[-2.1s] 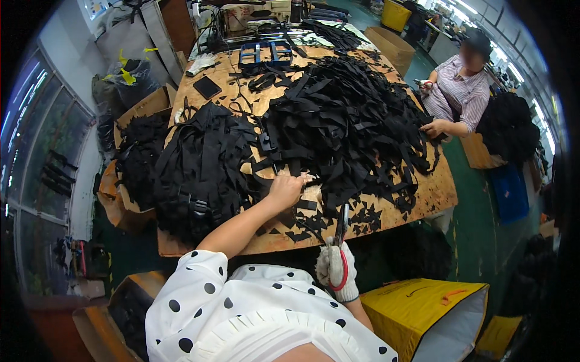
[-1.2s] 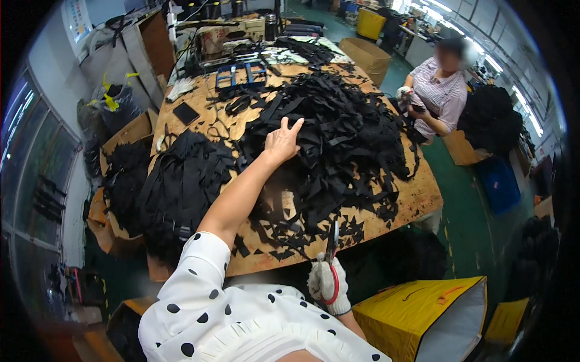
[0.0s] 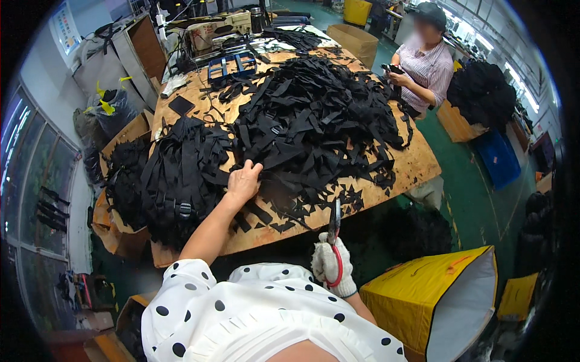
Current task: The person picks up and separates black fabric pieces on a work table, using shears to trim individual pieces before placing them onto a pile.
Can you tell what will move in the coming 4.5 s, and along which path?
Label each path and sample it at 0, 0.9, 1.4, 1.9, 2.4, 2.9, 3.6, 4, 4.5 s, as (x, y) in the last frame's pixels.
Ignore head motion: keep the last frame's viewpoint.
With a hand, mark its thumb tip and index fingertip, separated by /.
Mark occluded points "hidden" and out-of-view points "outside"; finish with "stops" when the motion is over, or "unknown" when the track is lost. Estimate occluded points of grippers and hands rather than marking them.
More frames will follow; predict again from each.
red-handled shears: (333, 236) (341, 232) (322, 220) (320, 221) (318, 227) (309, 228) (311, 227) (316, 225) (322, 231)
bunch of black fabric straps: (258, 181) (289, 179) (280, 168) (261, 153) (287, 204) (288, 214) (290, 216) (265, 203) (225, 171)
left hand: (257, 177)/(258, 168) (290, 175)/(288, 163) (280, 164)/(281, 157) (258, 145)/(254, 141) (283, 197)/(280, 200) (286, 205)/(281, 206) (288, 211)/(282, 212) (263, 194)/(267, 185) (223, 130)/(221, 133)
right hand: (322, 244)/(321, 238) (330, 238)/(329, 232) (316, 229)/(315, 217) (312, 230)/(306, 217) (311, 234)/(303, 220) (302, 240)/(299, 222) (301, 240)/(295, 229) (311, 233)/(304, 227) (318, 238)/(311, 235)

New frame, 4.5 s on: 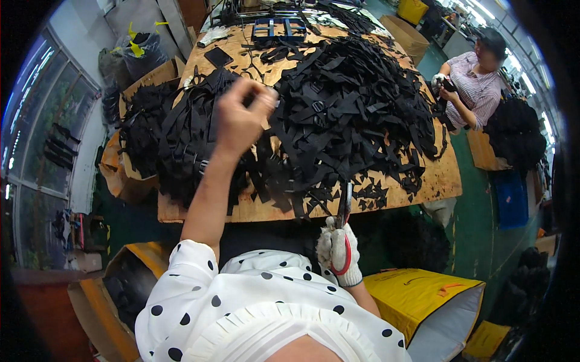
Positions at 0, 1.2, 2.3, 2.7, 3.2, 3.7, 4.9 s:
red-handled shears: (343, 221) (347, 213) (358, 173) (360, 175) (334, 207) (327, 206) (346, 208)
bunch of black fabric straps: (263, 136) (303, 180) (322, 181) (320, 192) (306, 186) (307, 189) (273, 130)
left hand: (270, 91)/(267, 94) (301, 161)/(304, 155) (326, 168)/(330, 157) (325, 180)/(327, 173) (310, 171)/(306, 173) (310, 176)/(307, 179) (265, 97)/(277, 91)
right hand: (336, 227)/(330, 222) (336, 216)/(334, 207) (331, 179)/(346, 154) (334, 178)/(347, 156) (322, 216)/(319, 200) (314, 220)/(317, 198) (338, 210)/(330, 204)

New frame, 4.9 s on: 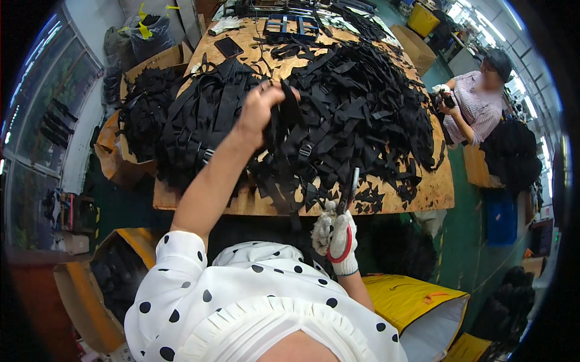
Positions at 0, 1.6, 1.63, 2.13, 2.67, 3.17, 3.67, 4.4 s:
red-handled shears: (345, 210) (349, 211) (349, 210) (356, 204) (363, 174) (357, 192) (328, 211) (328, 208)
bunch of black fabric straps: (284, 127) (275, 137) (274, 136) (294, 149) (314, 191) (309, 190) (312, 193) (312, 196)
left hand: (281, 93)/(293, 88) (286, 102)/(280, 102) (286, 102)/(280, 101) (294, 121)/(295, 112) (311, 186)/(321, 177) (315, 177)/(310, 179) (316, 178)/(310, 184) (314, 184)/(308, 189)
right hand: (338, 211)/(330, 205) (337, 218)/(334, 211) (338, 218)/(335, 211) (339, 203)/(342, 195) (340, 174)/(354, 158) (353, 190)/(336, 185) (318, 220)/(320, 201) (316, 217)/(313, 207)

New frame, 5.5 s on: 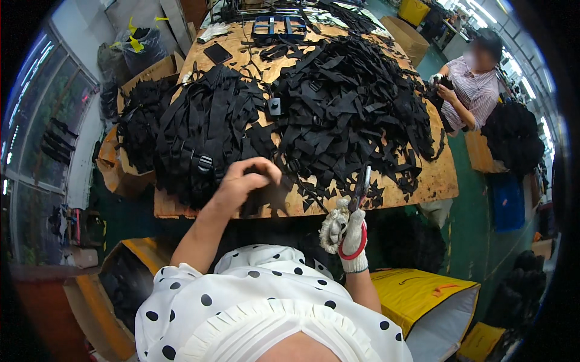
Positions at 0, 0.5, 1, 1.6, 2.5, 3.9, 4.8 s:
red-handled shears: (357, 205) (357, 210) (357, 212) (352, 201) (334, 198) (366, 203) (361, 207)
bunch of black fabric straps: (267, 190) (256, 157) (289, 153) (285, 149) (316, 185) (236, 141) (285, 144)
left hand: (265, 178)/(275, 176) (273, 120)/(277, 114) (313, 138)/(309, 134) (292, 123)/(287, 122) (321, 167)/(317, 171) (201, 119)/(215, 109) (316, 135)/(325, 134)
right hand: (359, 208)/(340, 204) (352, 214)/(341, 210) (347, 218)/(340, 214) (342, 209)/(337, 197) (316, 213)/(325, 189) (361, 207)/(346, 201) (357, 210)/(345, 206)

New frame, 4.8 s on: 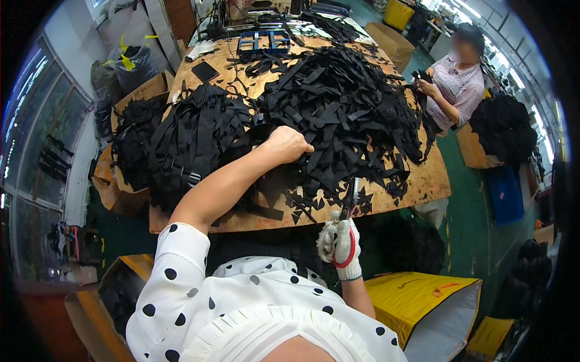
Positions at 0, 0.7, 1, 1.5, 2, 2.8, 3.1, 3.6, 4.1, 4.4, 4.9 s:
red-handled shears: (349, 214) (344, 215) (346, 214) (344, 211) (333, 214) (330, 212) (332, 212) (353, 214) (346, 213) (339, 209) (345, 218)
bunch of black fabric straps: (272, 158) (277, 155) (268, 122) (302, 182) (311, 197) (311, 199) (314, 200) (271, 128) (143, 83) (110, 77) (185, 129)
left hand: (301, 148)/(310, 146) (294, 139)/(293, 138) (278, 90)/(278, 85) (313, 167)/(308, 166) (314, 185)/(307, 185) (313, 191)/(305, 193) (315, 192)/(308, 195) (304, 75)/(299, 71) unknown
right hand: (345, 218)/(334, 214) (334, 218)/(329, 214) (333, 218)/(331, 213) (330, 220)/(327, 200) (322, 224)/(322, 207) (322, 222)/(315, 206) (321, 223)/(316, 210) (350, 220)/(334, 210) (345, 217)/(330, 212) (333, 213)/(324, 209) (334, 222)/(331, 219)

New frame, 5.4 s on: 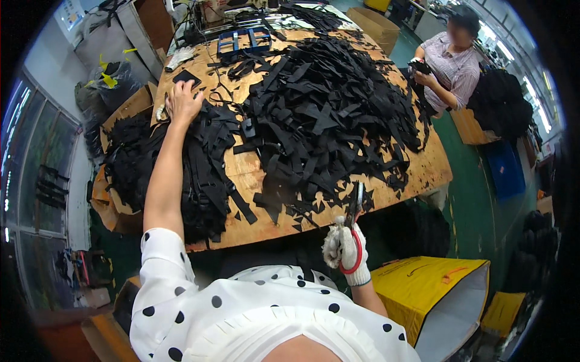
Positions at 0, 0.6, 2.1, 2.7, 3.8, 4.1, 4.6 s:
red-handled shears: (353, 219) (367, 228) (368, 212) (332, 232) stops
black strap with triangular fabric end: hidden (314, 189) (313, 214) (321, 217) (323, 218) (321, 219) (312, 217)
left hand: (201, 91)/(195, 80) (320, 179)/(321, 176) (314, 202)/(314, 202) (320, 206)/(316, 203) (322, 207)/(317, 208) (319, 209)/(316, 207) (312, 206)/(310, 205)
right hand: (341, 227)/(338, 220) (355, 235)/(352, 227) (356, 213)/(351, 210) (322, 246)/(323, 221) (327, 236)/(315, 228) (327, 238)/(316, 230) (325, 242)/(322, 220)

